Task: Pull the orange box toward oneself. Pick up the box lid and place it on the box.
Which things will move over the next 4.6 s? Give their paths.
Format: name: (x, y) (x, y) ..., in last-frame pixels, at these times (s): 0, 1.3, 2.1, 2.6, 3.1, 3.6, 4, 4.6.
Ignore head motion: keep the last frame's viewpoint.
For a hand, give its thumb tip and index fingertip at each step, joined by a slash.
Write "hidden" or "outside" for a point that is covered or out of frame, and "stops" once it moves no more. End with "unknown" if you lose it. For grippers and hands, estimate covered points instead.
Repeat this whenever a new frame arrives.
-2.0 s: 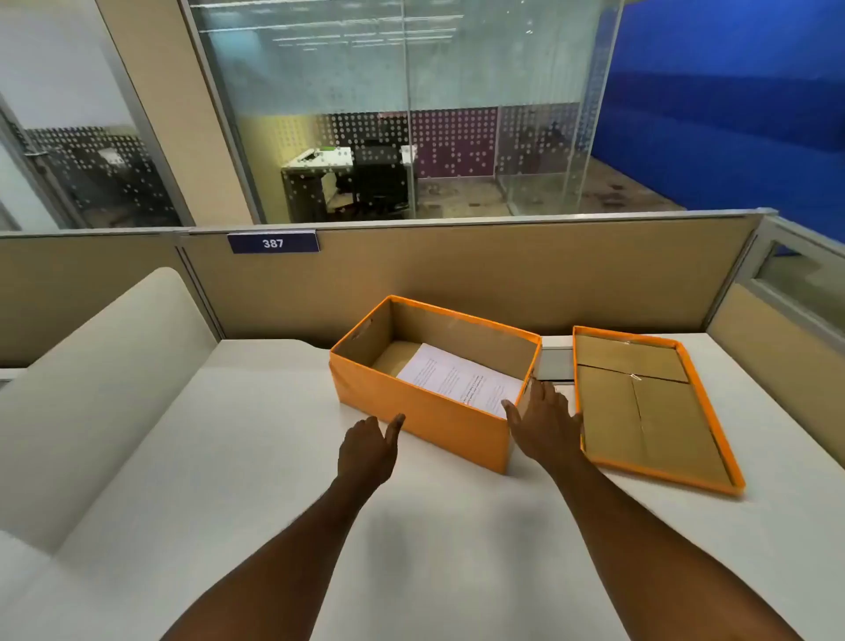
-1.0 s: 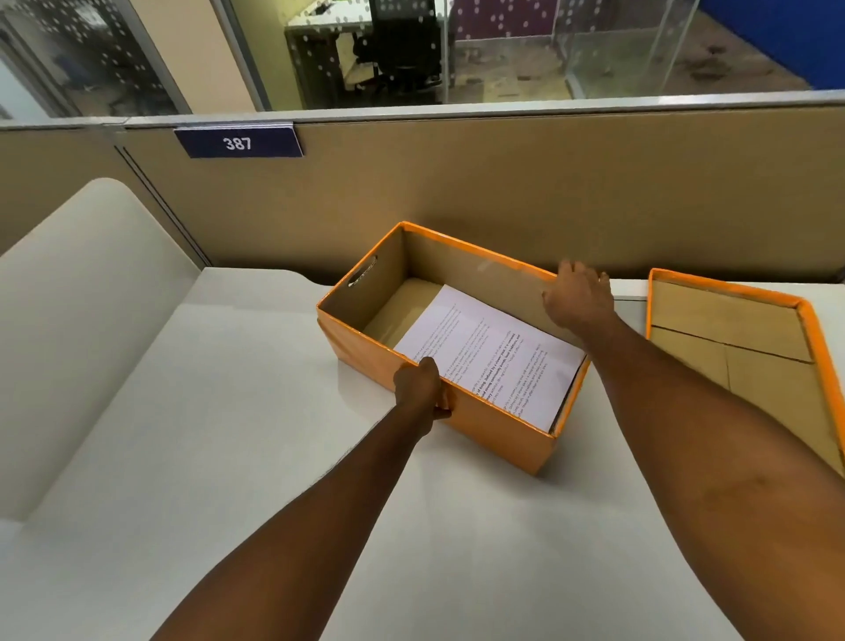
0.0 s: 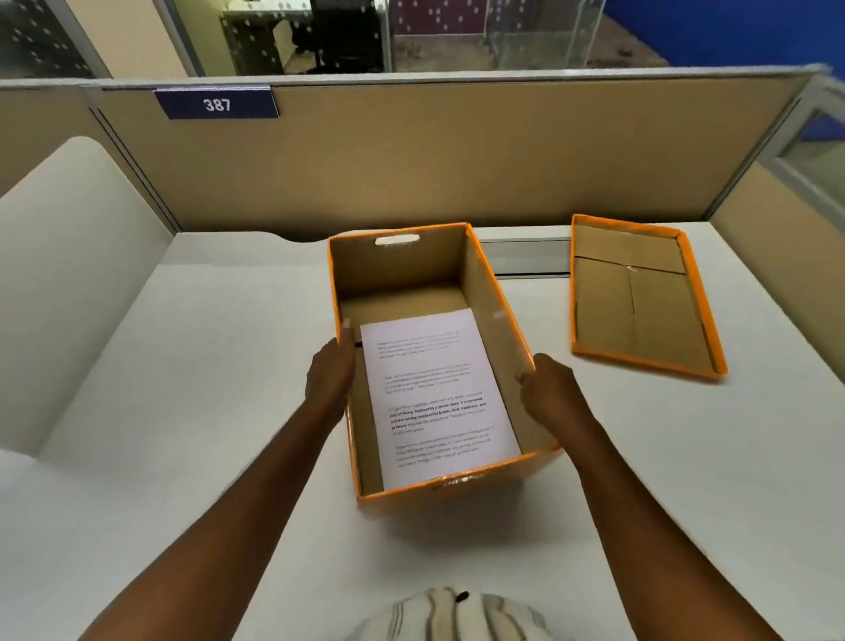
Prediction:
orange cardboard box: (429, 366) (438, 448) (448, 615) stops
orange box lid: (639, 293) (639, 293) (639, 293) (629, 293) (624, 301) (662, 298) (669, 215) (518, 269)
left hand: (347, 318)/(359, 347) (345, 399)/(322, 412) (616, 335)/(577, 345) (588, 311)/(557, 314) (572, 335)/(580, 333) (619, 323)/(604, 324) outside/(799, 264) (466, 287)/(457, 256)
right hand: (523, 378)/(526, 378) (520, 469)/(538, 476) (662, 361)/(680, 371) (689, 333)/(715, 337) (711, 342)/(715, 346) (778, 318)/(774, 321) (788, 281)/(797, 266) (640, 325)/(664, 336)

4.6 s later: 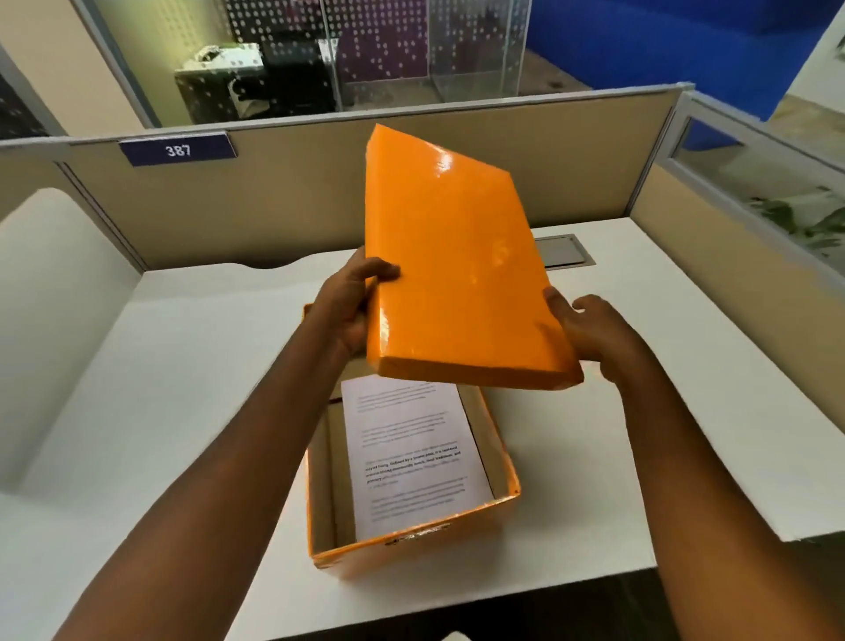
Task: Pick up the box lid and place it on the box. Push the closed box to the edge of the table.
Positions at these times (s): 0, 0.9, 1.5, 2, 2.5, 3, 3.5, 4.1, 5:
orange box lid: (456, 264) (387, 363) (399, 357) (402, 366) (404, 393) (405, 398) (404, 394) (403, 394) (415, 400)
left hand: (398, 272)/(393, 252) (310, 391)/(308, 374) (321, 388)/(326, 379) (323, 385)/(320, 371) (324, 419)/(323, 399) (325, 426)/(324, 404) (329, 415)/(317, 391) (336, 406)/(316, 380) (365, 338)/(330, 311)
right hand: (546, 292)/(575, 303) (460, 373)/(482, 387) (473, 391)/(494, 397) (473, 388)/(495, 393) (479, 416)/(496, 422) (479, 431)/(495, 438) (474, 421)/(497, 392) (457, 415)/(483, 380) (419, 326)/(447, 296)

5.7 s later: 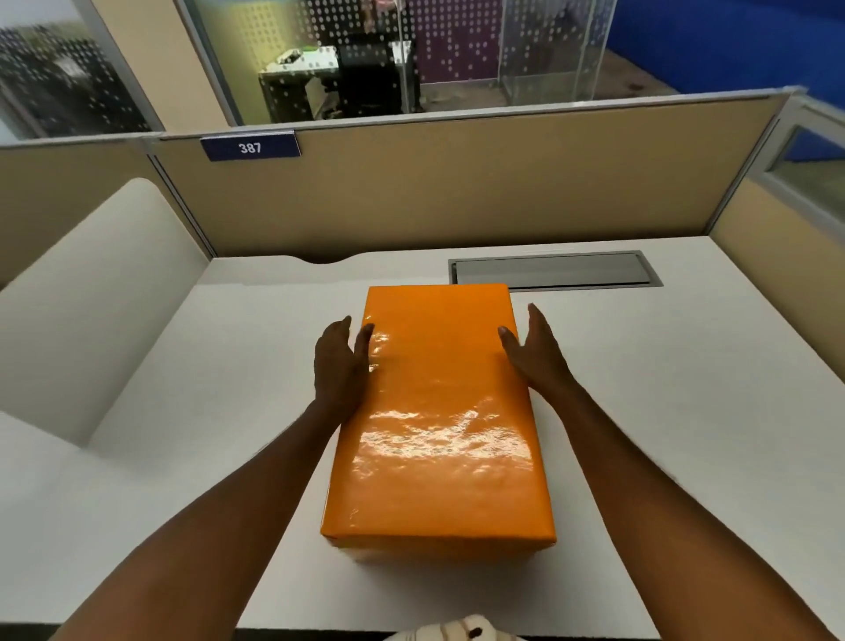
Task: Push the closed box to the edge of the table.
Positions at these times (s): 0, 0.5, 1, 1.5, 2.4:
orange cardboard box: (441, 554) (446, 566) (408, 508) (259, 398) (201, 352)
orange box lid: (440, 403) (448, 410) (404, 361) (250, 279) (189, 256)
left hand: (368, 333)/(347, 324) (356, 458)/(360, 448) (308, 400)/(316, 386) (165, 310)/(174, 302) (124, 284)/(124, 283)
right hand: (505, 333)/(530, 312) (543, 443)/(540, 417) (475, 400)/(491, 378) (311, 307)/(335, 295) (236, 272)/(257, 264)

